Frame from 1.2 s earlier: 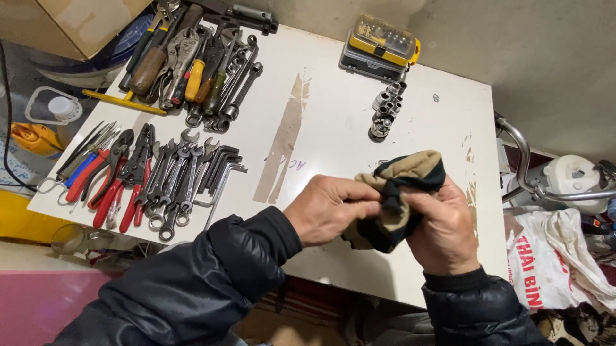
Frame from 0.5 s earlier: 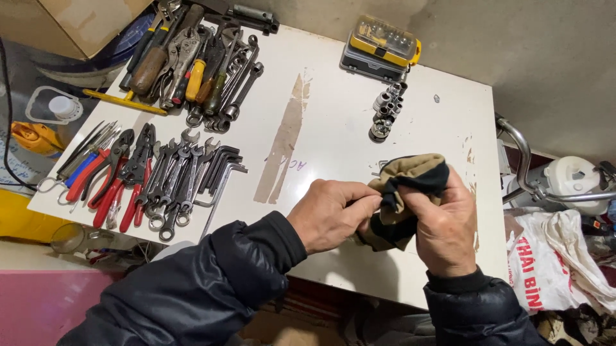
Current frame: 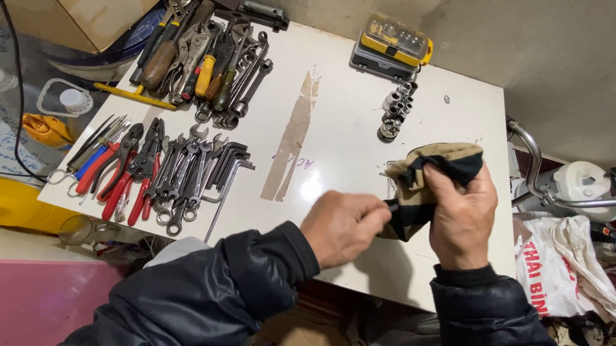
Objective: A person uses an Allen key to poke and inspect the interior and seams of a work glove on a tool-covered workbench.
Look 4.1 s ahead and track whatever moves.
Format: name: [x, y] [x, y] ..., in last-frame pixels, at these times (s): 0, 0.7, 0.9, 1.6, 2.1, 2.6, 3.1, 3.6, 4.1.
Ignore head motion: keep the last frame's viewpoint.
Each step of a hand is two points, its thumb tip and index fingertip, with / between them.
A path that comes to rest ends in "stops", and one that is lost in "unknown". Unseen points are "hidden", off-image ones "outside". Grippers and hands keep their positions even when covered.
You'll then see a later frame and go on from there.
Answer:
black and tan striped cloth glove: [425, 183] [400, 193] [413, 188] [405, 192] [405, 207] [411, 194] [414, 196] [416, 198] [408, 199]
small metal Allen key: hidden hidden hidden hidden [390, 194] [387, 193] [398, 214] [397, 200] [396, 187]
left hand: [385, 211]/[379, 238] [378, 202]/[380, 210] [378, 207]/[381, 213] [382, 209]/[386, 219] [385, 196]/[397, 189] [376, 195]/[385, 194] [391, 217]/[399, 216] [388, 208]/[394, 212] [382, 194]/[388, 214]
right hand: [430, 165]/[438, 154] [390, 176]/[389, 174] [412, 156]/[410, 160] [405, 164]/[400, 170] [411, 182]/[409, 187] [437, 161]/[425, 170] [424, 163]/[414, 173] [415, 192]/[404, 177] [430, 176]/[418, 163]

